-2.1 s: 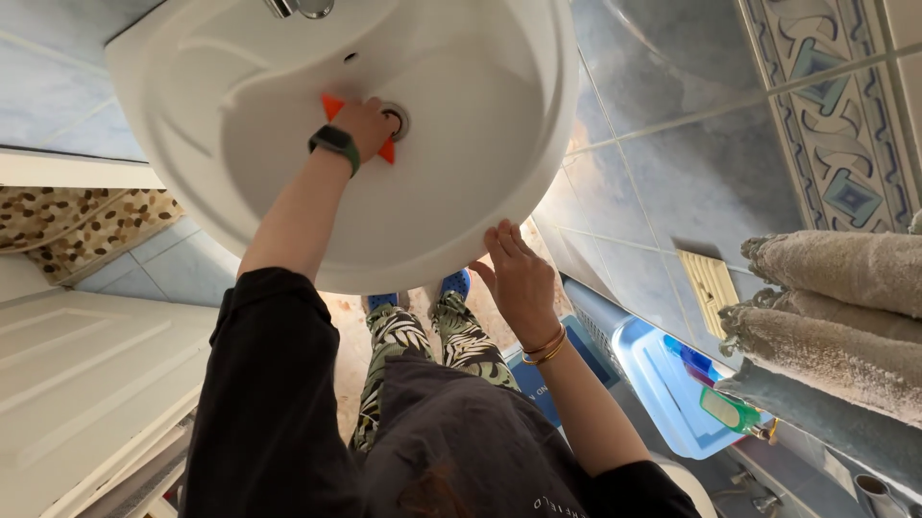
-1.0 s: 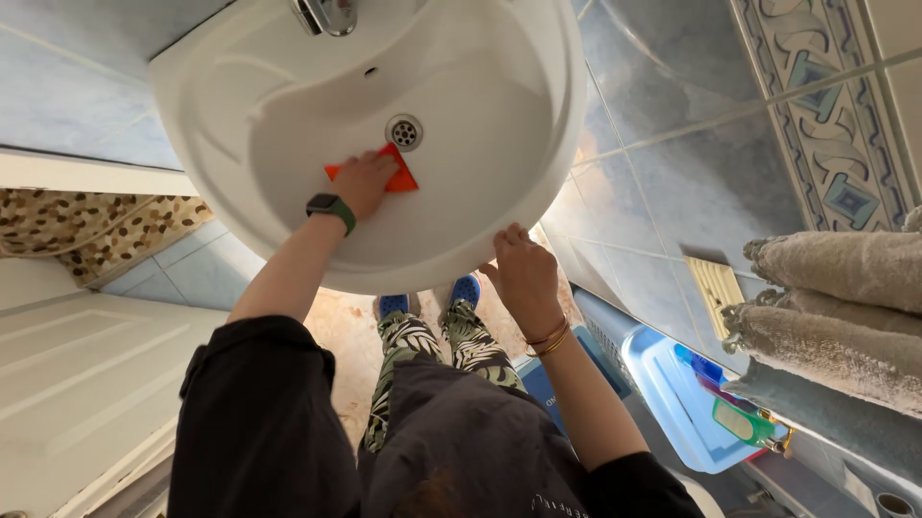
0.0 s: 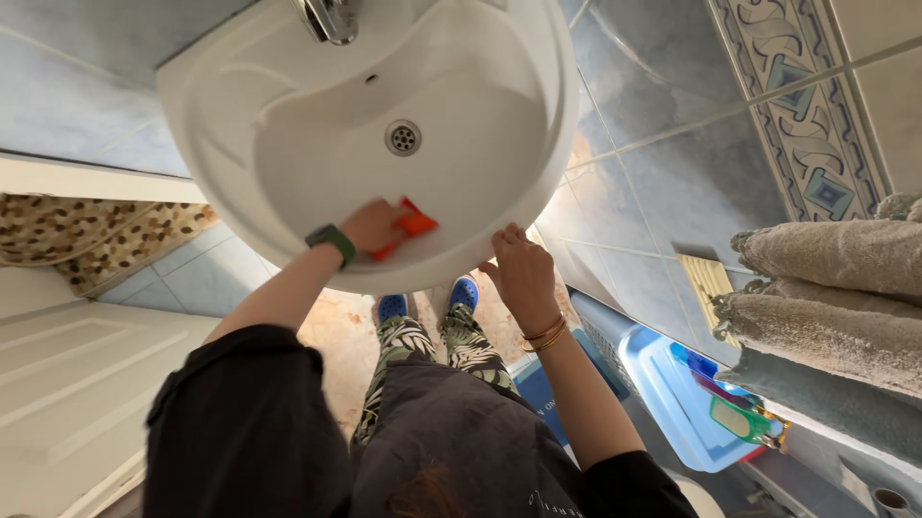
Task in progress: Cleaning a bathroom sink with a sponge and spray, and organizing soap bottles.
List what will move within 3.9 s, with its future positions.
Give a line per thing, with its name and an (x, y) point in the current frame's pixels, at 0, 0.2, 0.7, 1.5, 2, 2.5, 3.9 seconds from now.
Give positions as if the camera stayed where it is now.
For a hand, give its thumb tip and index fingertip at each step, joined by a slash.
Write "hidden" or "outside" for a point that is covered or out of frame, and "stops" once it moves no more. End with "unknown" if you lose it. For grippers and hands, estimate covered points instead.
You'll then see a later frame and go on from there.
orange sponge: (402, 227) (457, 221) outside (532, 40) outside outside (444, 6)
left hand: (403, 232)/(411, 215) (462, 216)/(472, 194) (525, 17)/outside (533, 67)/(539, 30) (434, 16)/outside (500, 8)/outside (450, 38)/outside
right hand: (482, 267)/(501, 242) (483, 265)/(503, 241) (488, 262)/(508, 233) (489, 260)/(510, 230) (490, 260)/(509, 229) (491, 259)/(510, 228) (494, 261)/(523, 203)

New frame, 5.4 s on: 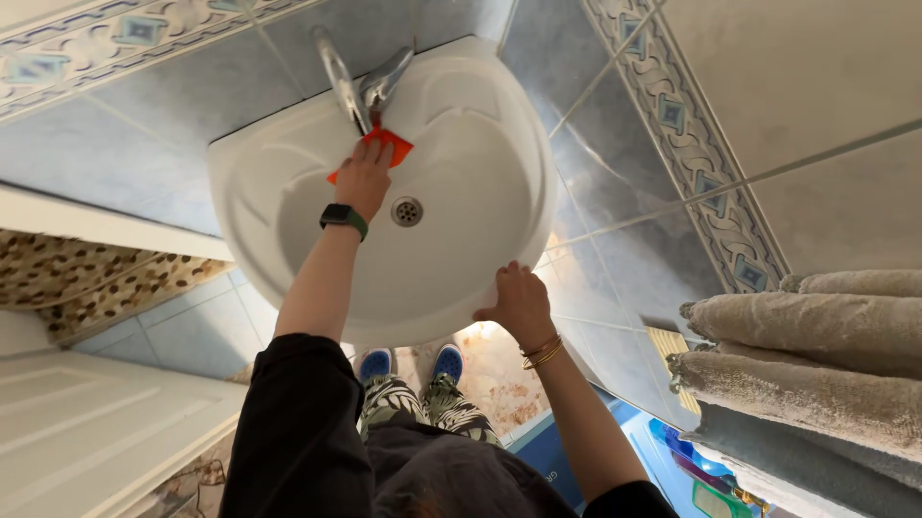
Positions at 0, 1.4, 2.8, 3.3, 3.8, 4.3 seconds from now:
orange sponge: (375, 152) (321, 94) (412, 88) (344, 139) (342, 116) (340, 130)
left hand: (378, 168)/(382, 143) (319, 96)/(305, 76) (410, 107)/(417, 52) (363, 153)/(376, 128) (327, 96)/(334, 91) (335, 123)/(337, 102)

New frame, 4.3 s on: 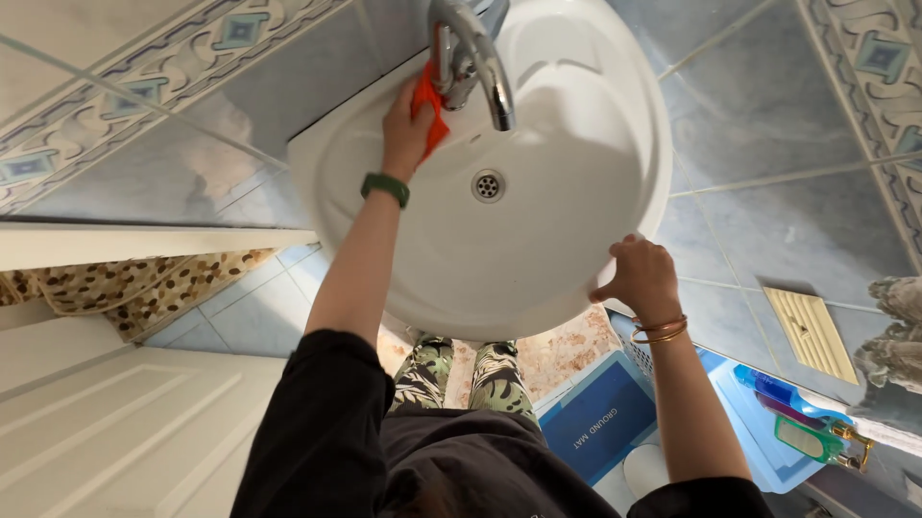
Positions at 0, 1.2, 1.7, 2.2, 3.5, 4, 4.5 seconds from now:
orange sponge: (428, 109) (389, 142) (429, 107) (516, 74) (409, 124) (556, 143) (404, 204)
left hand: (424, 102)/(422, 76) (400, 145)/(393, 120) (428, 90)/(428, 71) (523, 99)/(524, 61) (426, 129)/(428, 112) (561, 164)/(574, 146) (418, 225)/(425, 195)

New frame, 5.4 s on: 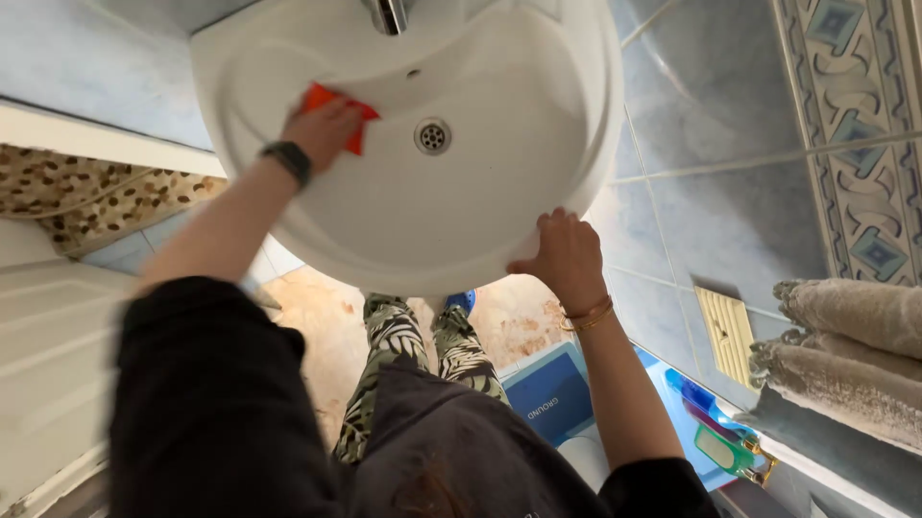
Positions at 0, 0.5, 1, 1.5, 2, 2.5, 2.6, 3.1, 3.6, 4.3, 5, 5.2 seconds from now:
orange sponge: (336, 117) (482, 41) (364, 179) (248, 109) (338, 24) (411, 15) (413, 12) outside (481, 224) (439, 279) (579, 197) (595, 161)
left hand: (343, 142)/(359, 124) (459, 60)/(488, 39) (378, 198)/(385, 174) (276, 116)/(268, 97) (369, 28)/(362, 4) outside outside outside (490, 231)/(499, 212) (439, 301)/(459, 276) (583, 219)/(609, 208) (594, 188)/(619, 165)
right hand: (512, 275)/(545, 240) (513, 267)/(549, 233) (511, 274)/(546, 239) (511, 283)/(549, 251) (511, 279)/(546, 237) (504, 269)/(542, 225) (503, 268)/(541, 224) (510, 269)/(546, 224) (512, 276)/(549, 228) (518, 283)/(554, 234) (549, 382)/(576, 361) (527, 411)/(551, 392)

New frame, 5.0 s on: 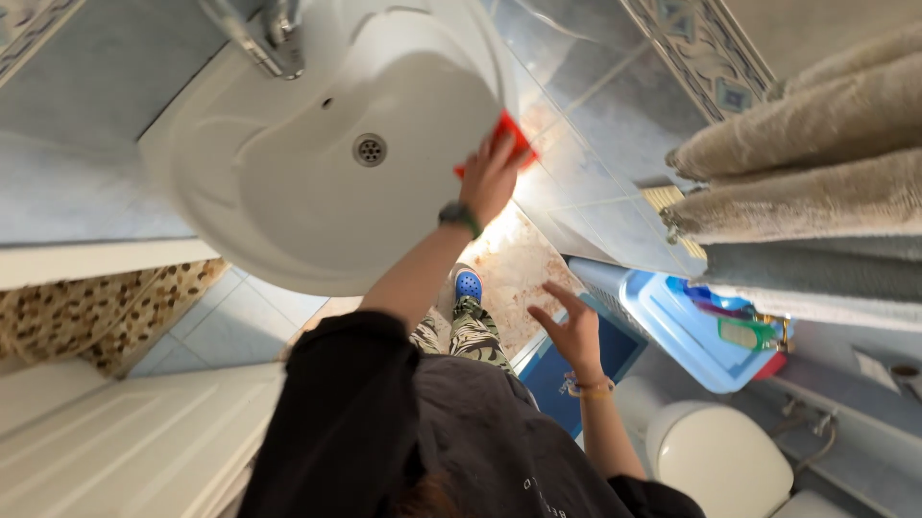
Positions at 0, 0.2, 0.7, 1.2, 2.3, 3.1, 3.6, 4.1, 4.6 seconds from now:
orange sponge: (500, 148) (503, 113) (328, 270) (272, 236) (304, 143) (303, 112) (323, 105) (297, 118) (277, 151)
chrome faucet lever: hidden hidden hidden hidden outside outside outside (264, 2) outside
left hand: (511, 165)/(528, 147) (512, 136)/(524, 109) (328, 288)/(335, 265) (272, 235)/(269, 211) (273, 142)/(308, 128) (291, 105)/(308, 85) (300, 53)/(321, 86) (306, 94)/(307, 103) (276, 124)/(289, 144)
right hand: (529, 311)/(547, 285) (525, 344)/(542, 322) (465, 345)/(480, 320) (393, 312)/(404, 285) outside outside outside (280, 25)/outside (364, 70)/(364, 44)

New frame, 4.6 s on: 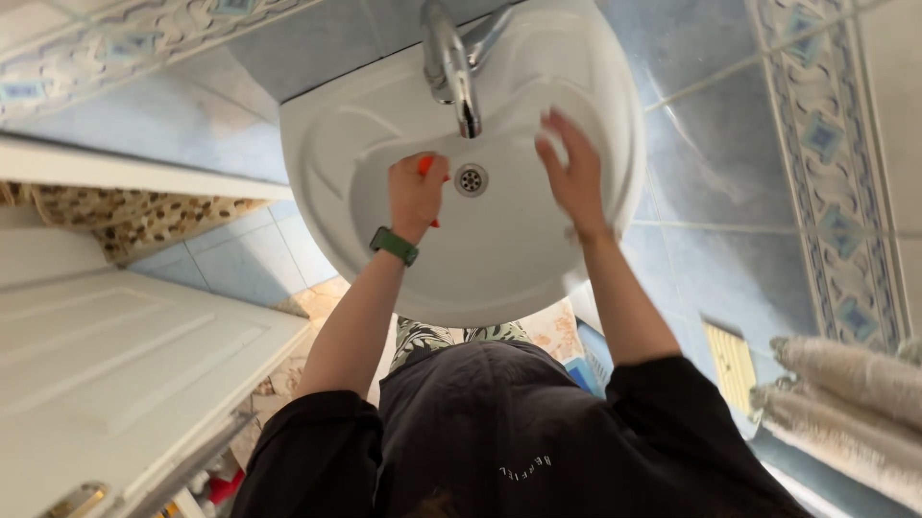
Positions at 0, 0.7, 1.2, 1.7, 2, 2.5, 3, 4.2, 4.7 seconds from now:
orange sponge: (428, 180) (455, 217) (682, 485) outside outside outside outside outside outside
blue spray bottle: (704, 409) (704, 409) (704, 409) (704, 409) (716, 397) (710, 436) (658, 472) outside outside
left hand: (441, 159)/(440, 176) (462, 235)/(465, 194) (650, 482)/(719, 483) (727, 495)/(736, 465) (744, 443)/(742, 413) (756, 482)/(763, 473) outside/(722, 517) outside outside
right hand: (538, 142)/(548, 117) (556, 397)/(571, 382) (688, 515)/(673, 463) outside outside outside outside outside outside

